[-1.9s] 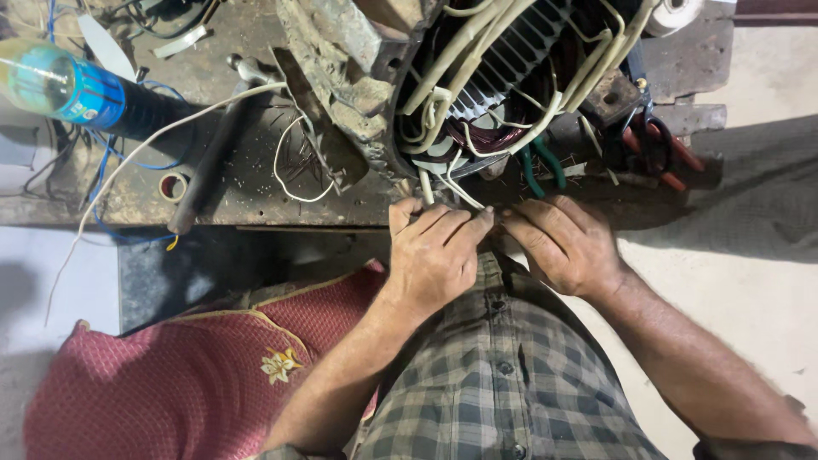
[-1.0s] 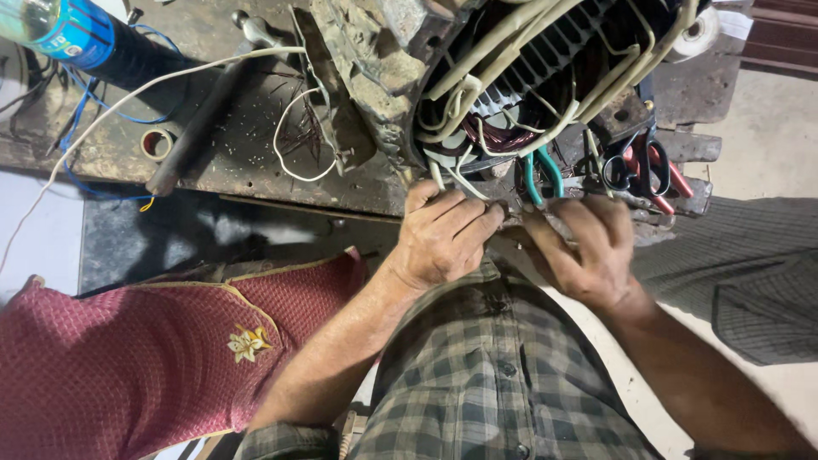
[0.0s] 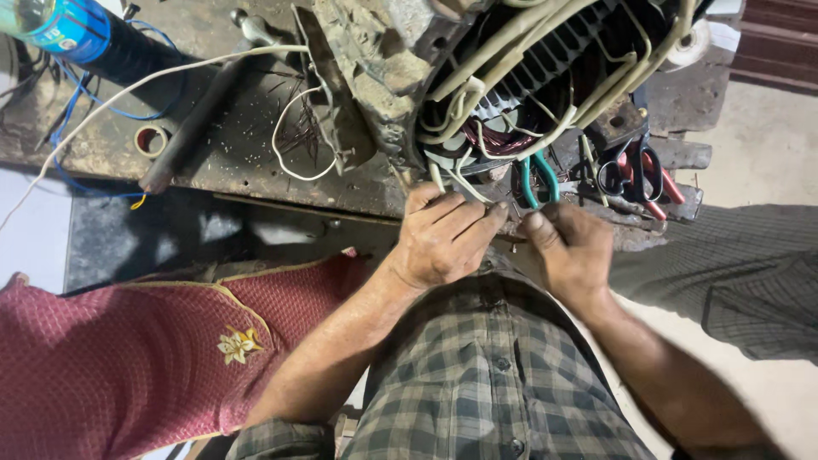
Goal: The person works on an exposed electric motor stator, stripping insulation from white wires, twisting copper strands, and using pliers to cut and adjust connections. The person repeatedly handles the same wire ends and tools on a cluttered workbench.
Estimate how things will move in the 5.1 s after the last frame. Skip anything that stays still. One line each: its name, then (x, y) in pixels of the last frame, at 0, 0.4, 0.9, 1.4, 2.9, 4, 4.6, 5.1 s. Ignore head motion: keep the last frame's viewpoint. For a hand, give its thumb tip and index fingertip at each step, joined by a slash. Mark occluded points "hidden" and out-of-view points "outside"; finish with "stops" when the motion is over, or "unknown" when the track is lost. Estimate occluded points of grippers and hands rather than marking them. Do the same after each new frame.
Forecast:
red-handled pliers: (645, 172) (645, 172) (645, 172) hidden (690, 242) (586, 257) (620, 251) (627, 242)
pair of white wires with twisted copper ends: (473, 192) (470, 191) (469, 199) (499, 198) (497, 203) (489, 202) (492, 200) (501, 203)
left hand: (492, 222)/(504, 208) (490, 225)/(499, 209) (490, 224)/(503, 211) (470, 236)/(476, 223) (514, 207)/(522, 209) (503, 203)/(510, 204) (516, 221)/(495, 215) (537, 217)/(526, 193)
right hand: (525, 226)/(534, 221) (521, 223)/(538, 206) (531, 244)/(528, 235) (638, 145)/(685, 121) (660, 278)/(663, 261) (609, 287)/(586, 273) (628, 283)/(613, 262) (624, 255)/(625, 232)

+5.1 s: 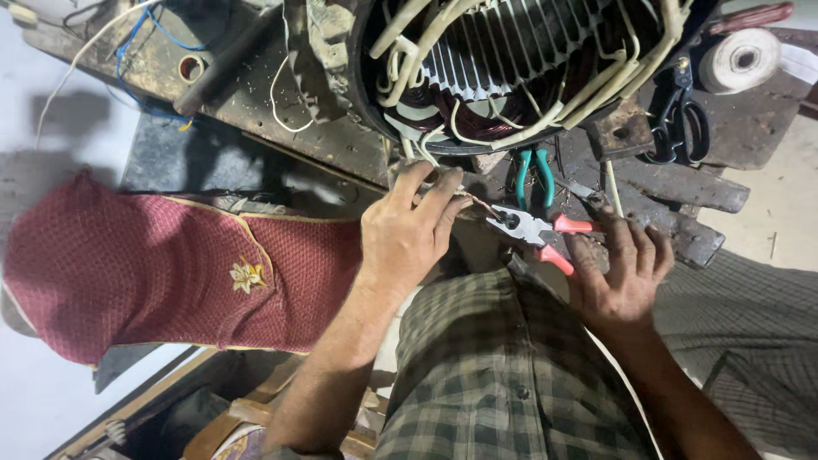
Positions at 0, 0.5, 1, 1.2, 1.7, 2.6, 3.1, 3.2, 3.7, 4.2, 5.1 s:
red-handled pliers: (552, 238) (553, 237) (544, 232) (538, 233) (549, 240) (554, 235) (564, 231) (558, 222) (546, 219) (540, 234) (536, 234)
pair of white wires with twisted copper ends: (444, 181) (450, 183) (438, 165) (435, 162) (437, 156) (432, 160) (438, 157) (437, 154) (432, 153) (429, 151) (428, 147)
left hand: (468, 200)/(457, 171) (430, 196)/(437, 193) (432, 170)/(439, 163) (430, 164)/(440, 158) (433, 162)/(444, 155) (434, 167)/(446, 168) (442, 163)/(453, 162) (442, 165)/(454, 161) (437, 162)/(449, 158) (433, 159)/(446, 158) (433, 154)/(446, 153)
right hand: (573, 258)/(575, 233) (573, 254)/(577, 234) (548, 254)/(573, 231) (547, 271)/(577, 239) (604, 288)/(578, 293) (587, 258)/(580, 248) (583, 277)/(576, 236) (577, 264)/(574, 222) (564, 251)/(566, 218) (590, 288)/(544, 251) (570, 291)/(534, 247)

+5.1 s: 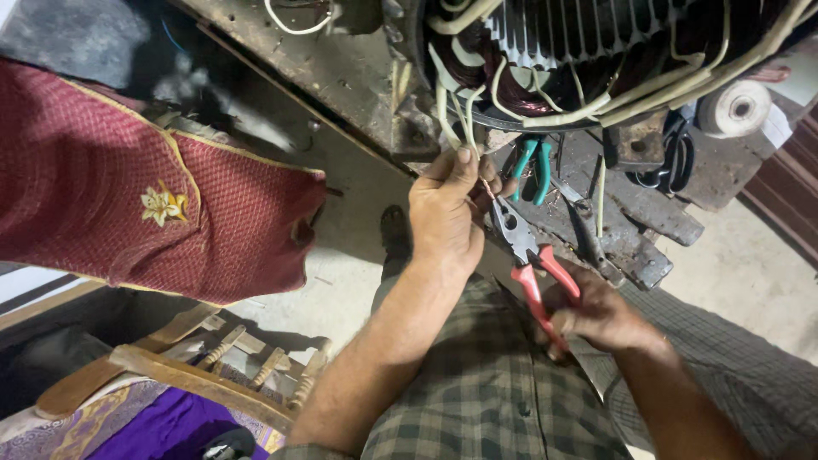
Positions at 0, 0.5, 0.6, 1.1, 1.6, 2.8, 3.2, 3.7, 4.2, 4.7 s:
red-handled pliers: (532, 262) (548, 240) (539, 248) (539, 241) (532, 251) (549, 237) (549, 224) (544, 231) (538, 233) (529, 235)
pair of white wires with twisted copper ends: (464, 144) (461, 145) (456, 144) (462, 139) (454, 137) (520, 141) (522, 140) (519, 144) (513, 143) (509, 146)
left hand: (467, 153)/(478, 156) (466, 157)/(477, 153) (461, 154)/(474, 154) (470, 150)/(480, 145) (459, 145)/(472, 150) (532, 185)/(562, 174) (542, 197)/(558, 189) stops
right hand: (555, 326)/(522, 273) (538, 267)/(582, 250) (520, 282)/(569, 256) (526, 305)/(556, 230) (550, 279)/(548, 248) (520, 269)/(555, 239) (531, 257)/(563, 222) (523, 268)/(554, 230) (526, 255)/(547, 237) (517, 255)/(533, 248)

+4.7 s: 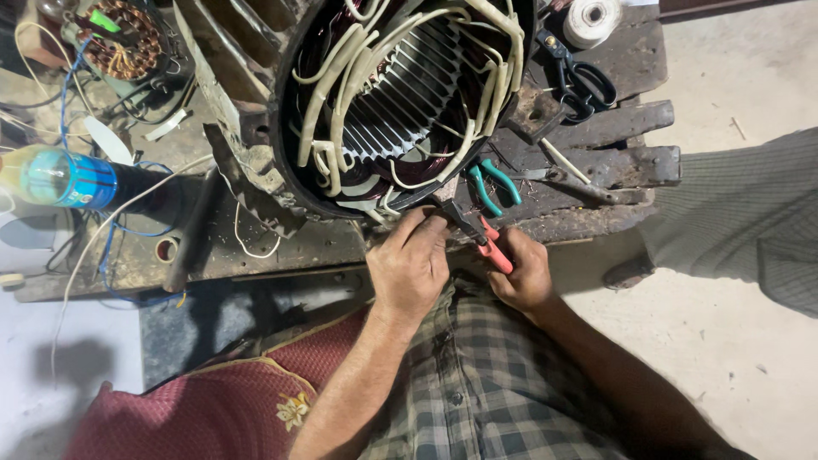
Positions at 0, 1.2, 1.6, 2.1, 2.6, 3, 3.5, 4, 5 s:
red-handled pliers: (488, 241) (467, 241) (415, 251) (404, 250) (460, 251) (439, 240) (465, 237) (478, 225) (457, 263)
pair of white wires with twisted copper ends: (387, 213) (366, 227) (354, 229) (353, 231) (351, 232) (353, 227) (357, 227) (364, 224) (358, 232)
left hand: (441, 228)/(442, 216) (392, 238)/(396, 228) (389, 226)/(393, 218) (386, 227)/(393, 216) (384, 224)/(394, 213) (385, 223)/(395, 210) (388, 223)/(395, 209) stops
right hand: (493, 263)/(497, 250) (555, 262)/(544, 230) (528, 260)/(500, 226) (526, 246)/(496, 221) (566, 239)/(544, 248) (537, 235)/(510, 212) (552, 222)/(545, 210) (564, 228)/(550, 200) (543, 240)/(529, 260)

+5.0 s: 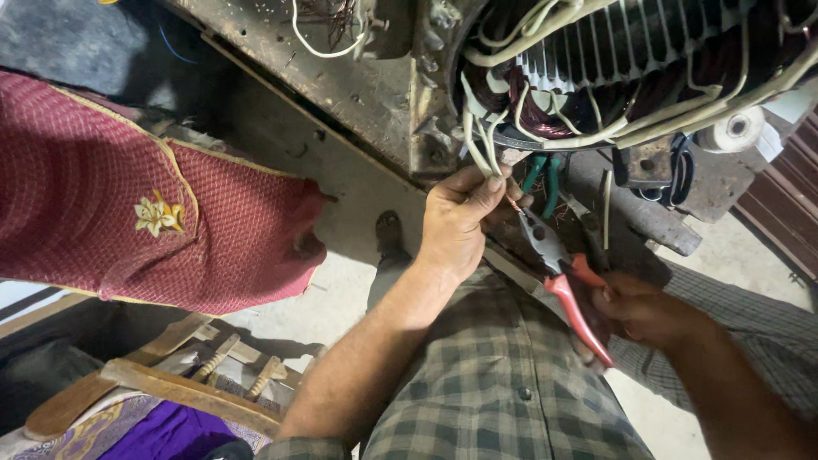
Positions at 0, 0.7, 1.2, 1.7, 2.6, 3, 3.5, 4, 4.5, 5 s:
red-handled pliers: (566, 273) (674, 240) (687, 241) (683, 198) stops
black scissors: (676, 166) (676, 166) (676, 166) (676, 166) (676, 166) (702, 142) (712, 128) (741, 152) outside (805, 236)
pair of white wires with twisted copper ends: (489, 167) (484, 170) (514, 178) stops
white insulating sleeve: (606, 210) (606, 210) (627, 238) (621, 252) (592, 296) (530, 294) (535, 266) (545, 255) (564, 249) (567, 250)
left hand: (499, 183)/(510, 173) (500, 221)/(509, 231) (602, 236)/(631, 212) (590, 257)/(596, 242) (561, 287)/(559, 273) (543, 244)/(560, 241) (540, 245)/(556, 241) (540, 237)/(552, 231) (555, 228)/(568, 223) (559, 230)/(570, 223)
right hand: (597, 289)/(553, 291) (638, 265)/(629, 259) (641, 263)/(661, 256) (692, 240)/(694, 235) (660, 185)/(725, 146) (672, 171)/(709, 142) (686, 139)/(741, 114) (720, 159)/(761, 152) (775, 257)/outside (694, 296)/(759, 244)

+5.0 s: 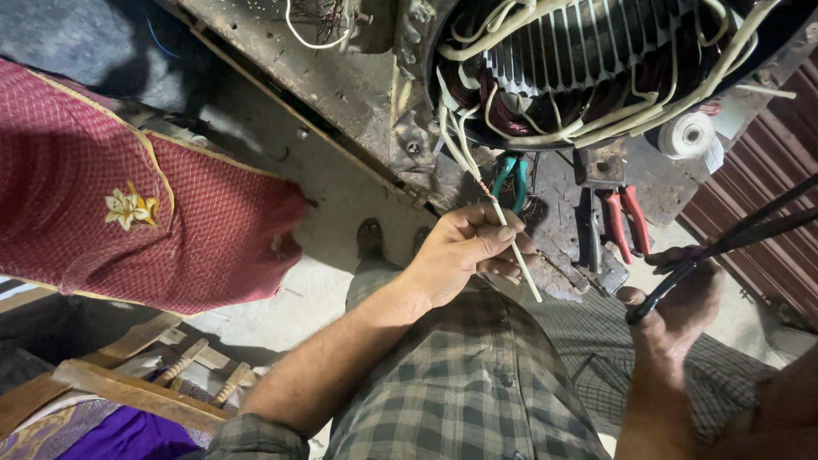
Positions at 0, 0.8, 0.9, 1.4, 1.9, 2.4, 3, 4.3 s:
black scissors: (722, 245) (624, 262) (614, 262) (598, 264) (585, 267) (537, 243) (542, 259) (631, 213)
pair of white wires with twisted copper ends: (468, 164) (468, 164) (468, 164) (450, 168) (453, 158) (465, 160) (463, 166) (453, 175)
white insulating sleeve: (516, 252) (496, 244) (491, 245) (483, 243) (482, 235) (462, 205) (487, 209) (487, 209)
left hand: (507, 231)/(518, 226) (488, 211)/(499, 213) (487, 206)/(492, 214) (472, 200)/(487, 204) (489, 238)/(486, 220) (468, 220)/(461, 213) (445, 212)/(438, 202) (436, 172)/(444, 174)
right hand: (630, 300)/(688, 254) (573, 312)/(654, 264) (566, 317)/(647, 272) (569, 315)/(618, 268) (592, 328)/(589, 271) (565, 306)/(564, 247) (585, 312)/(583, 282) (533, 240)/(527, 234)

